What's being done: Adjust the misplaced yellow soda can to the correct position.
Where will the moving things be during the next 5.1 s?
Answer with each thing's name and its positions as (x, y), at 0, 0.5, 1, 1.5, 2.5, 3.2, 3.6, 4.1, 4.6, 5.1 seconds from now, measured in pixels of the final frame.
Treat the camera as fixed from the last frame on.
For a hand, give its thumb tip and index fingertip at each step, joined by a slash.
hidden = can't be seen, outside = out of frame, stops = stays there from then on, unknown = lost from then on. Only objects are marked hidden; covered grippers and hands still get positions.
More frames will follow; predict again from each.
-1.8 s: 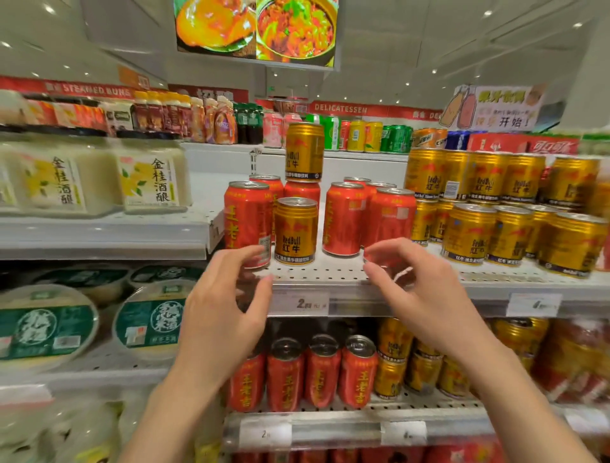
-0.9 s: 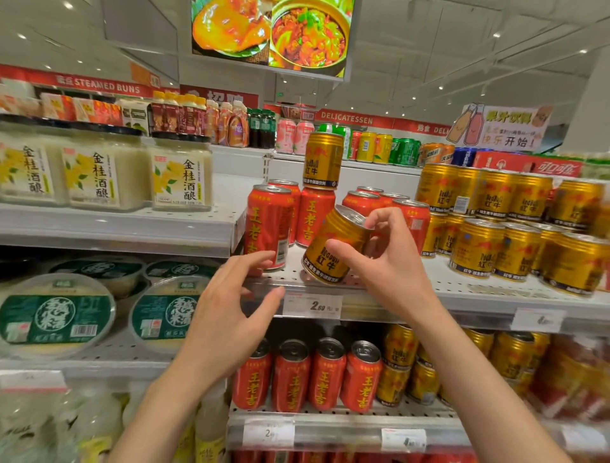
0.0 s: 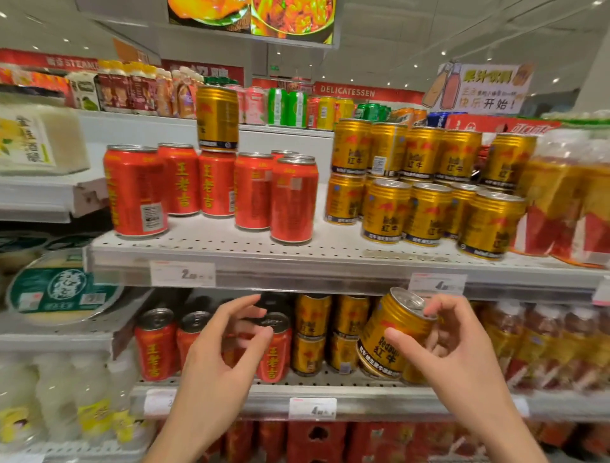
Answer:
gold Red Bull can: (395, 333) (431, 246) (420, 225) (429, 218) stops
gold Red Bull can: (217, 118) (217, 118) (217, 118) (217, 118) (215, 120) (220, 149) (319, 226) (378, 226) (360, 221) (362, 217)
left hand: (267, 335)/(263, 302) (295, 286)/(292, 249) (297, 282)/(295, 247) (246, 265)/(244, 233) (139, 162)/(143, 149) (136, 166)/(139, 150) (237, 234)/(237, 211) (316, 265)/(305, 251) stops
right hand: (390, 338)/(422, 319) (427, 239)/(466, 216) (407, 219)/(437, 191) (373, 231)/(379, 212) (188, 116)/(215, 84) (192, 136)/(234, 107) (303, 224)/(341, 191) (363, 236)/(389, 197) (349, 224)/(366, 181) (346, 232)/(366, 183)

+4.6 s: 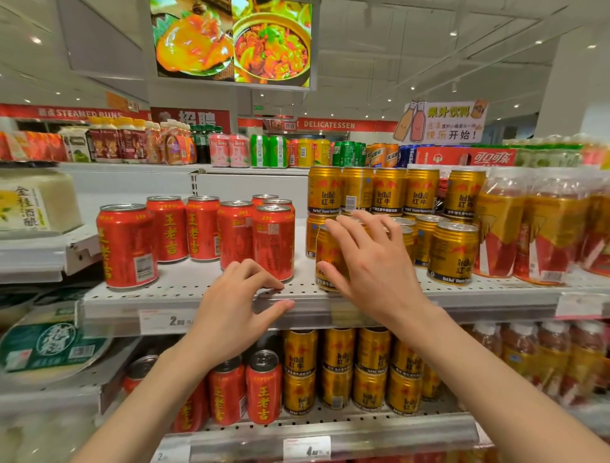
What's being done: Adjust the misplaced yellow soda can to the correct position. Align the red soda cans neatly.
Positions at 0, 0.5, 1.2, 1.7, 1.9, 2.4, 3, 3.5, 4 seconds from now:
left hand: (293, 301)/(283, 287) (292, 301)/(282, 290) (285, 299)/(281, 291) (227, 324)/(230, 304) (191, 354)/(191, 331) (150, 387)/(153, 366) (157, 321)/(160, 297) (125, 236)/(129, 193) (128, 229)/(136, 202)
right hand: (322, 263)/(334, 222) (321, 269)/(336, 223) (338, 273)/(343, 229) (305, 323)/(311, 294) (287, 353)/(289, 331) (271, 382)/(272, 368) (249, 305)/(247, 291) (198, 222)/(211, 202) (207, 222)/(226, 200)

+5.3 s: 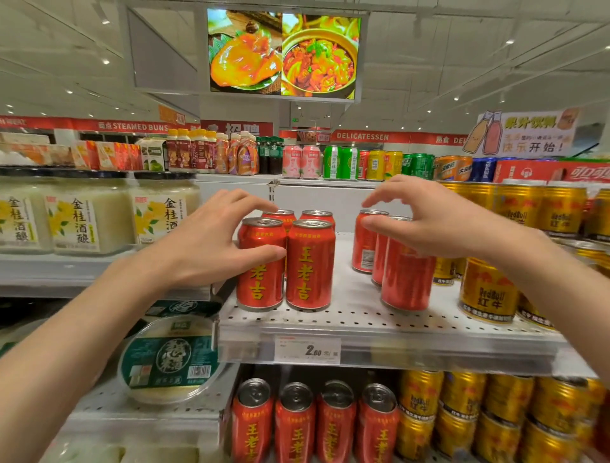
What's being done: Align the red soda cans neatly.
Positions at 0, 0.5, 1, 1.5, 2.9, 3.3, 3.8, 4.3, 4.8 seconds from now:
red Wanglaoji can: (310, 265) (313, 266) (312, 265) (312, 265) (314, 280) (314, 280) (311, 265) stops
red Wanglaoji can: (408, 270) (403, 268) (372, 268) (361, 268) (362, 269) (363, 268) (360, 268) stops
red Wanglaoji can: (382, 256) (382, 256) (382, 256) (382, 256) (418, 271) (420, 272) (406, 267) stops
left hand: (288, 247)/(281, 205) (319, 247)/(313, 222) (320, 247)/(314, 221) (323, 248)/(313, 222) (380, 256)/(365, 226) (373, 243)/(363, 211) (308, 249)/(303, 216) (297, 211)/(285, 202) (289, 218)/(292, 205)
right hand: (362, 219)/(359, 201) (384, 246)/(383, 219) (368, 245)/(362, 224) (358, 249)/(360, 227) (402, 247)/(390, 220) (397, 228)/(391, 210) (345, 235)/(338, 215) (332, 240)/(318, 220) (331, 240)/(319, 218)

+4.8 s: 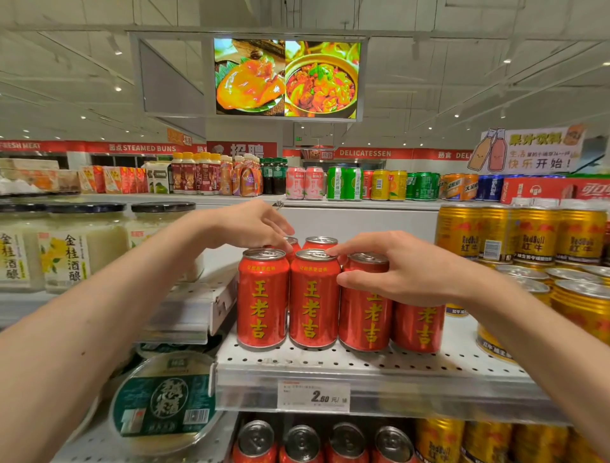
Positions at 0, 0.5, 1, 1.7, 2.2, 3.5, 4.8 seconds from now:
red Wanglaoji can: (263, 298) (263, 298) (263, 298) (263, 298) (263, 298) (262, 316) (264, 330)
red Wanglaoji can: (379, 245) (379, 245) (379, 245) (379, 246) (371, 249) (364, 246) (364, 246)
left hand: (292, 247)/(295, 232) (308, 244)/(301, 238) (308, 244)/(303, 239) (323, 245)/(321, 242) (323, 246)/(323, 249) (338, 269)/(319, 247) (338, 277)/(311, 251)
right hand: (337, 274)/(323, 249) (335, 226)/(333, 223) (317, 246)/(318, 240) (366, 247)/(374, 241) (342, 241)/(365, 249) (379, 270)/(374, 249) (385, 290)/(380, 249)

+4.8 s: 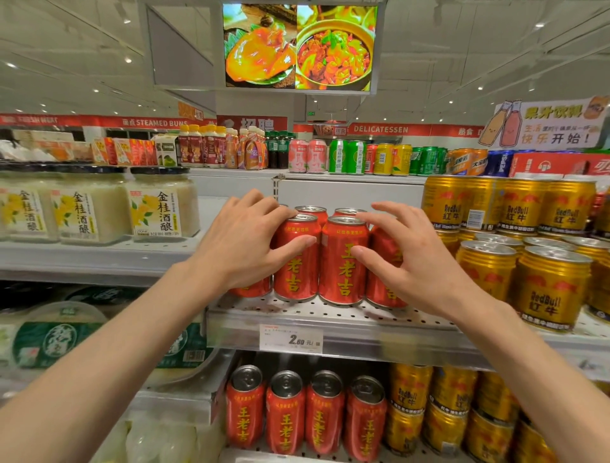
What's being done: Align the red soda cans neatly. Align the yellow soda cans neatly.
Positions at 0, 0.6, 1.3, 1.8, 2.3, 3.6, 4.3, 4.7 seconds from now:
gold Red Bull can: (550, 288) (550, 288) (550, 288) (550, 288) (561, 291) (533, 212) (545, 216) (545, 216)
gold Red Bull can: (485, 272) (485, 272) (485, 272) (485, 272) (483, 281) (474, 279) stops
red Wanglaoji can: (251, 284) (248, 255) stops
gold Red Bull can: hidden hidden (507, 259) (507, 259) (507, 259) (507, 259) (509, 270) (530, 278)
left hand: (313, 236)/(295, 215) (277, 314)/(275, 272) (417, 436)/(419, 413) (521, 326)/(507, 286) (518, 284)/(484, 232) (502, 281)/(437, 222) (501, 267)/(463, 217) (502, 270)/(459, 220)
right hand: (357, 249)/(358, 213) (411, 343)/(416, 298) (577, 438)/(565, 427) outside (594, 285)/(560, 259) (511, 199)/(513, 176) (504, 252)/(492, 235) (522, 267)/(521, 249)

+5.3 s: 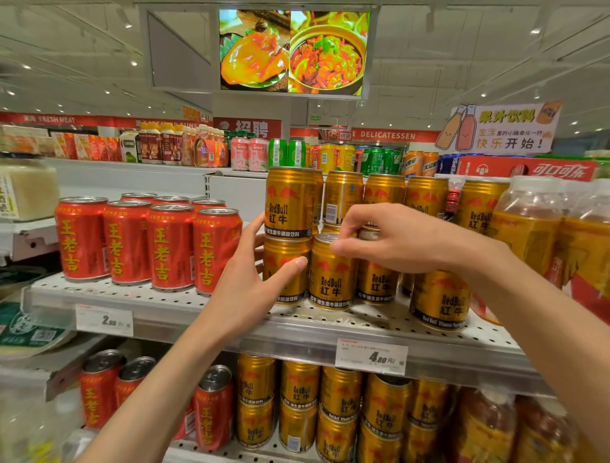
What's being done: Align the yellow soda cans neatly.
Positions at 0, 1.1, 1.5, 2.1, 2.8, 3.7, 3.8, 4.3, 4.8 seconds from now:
gold Red Bull can: (286, 269) (291, 266) (293, 266) (289, 265) (323, 265) stops
gold Red Bull can: (333, 272) (345, 282) (345, 282) (345, 282) (345, 282) (345, 282) (345, 282) hidden hidden
gold Red Bull can: (377, 275) (383, 279) (382, 279) (377, 277) (381, 277) (381, 279) (382, 279) (384, 279) (390, 273)
gold Red Bull can: (423, 249) (423, 249) (423, 249) (423, 249) (423, 249) (423, 249) (423, 249) (426, 241) (444, 215)
left hand: (307, 260)/(276, 208) (328, 281)/(276, 203) (328, 280)/(271, 199) (325, 277)/(263, 199) (342, 252)/(327, 196) (402, 265)/(389, 238) (403, 269)/(390, 239) (406, 273)/(391, 240) (439, 280)/(411, 234)
right hand: (329, 244)/(336, 240) (367, 254)/(371, 246) (365, 253)/(371, 246) (368, 274)/(373, 244) (436, 237)/(425, 238) (446, 225)/(439, 233) (429, 227)/(432, 235) (401, 239)/(430, 237) (435, 182)/(451, 179)

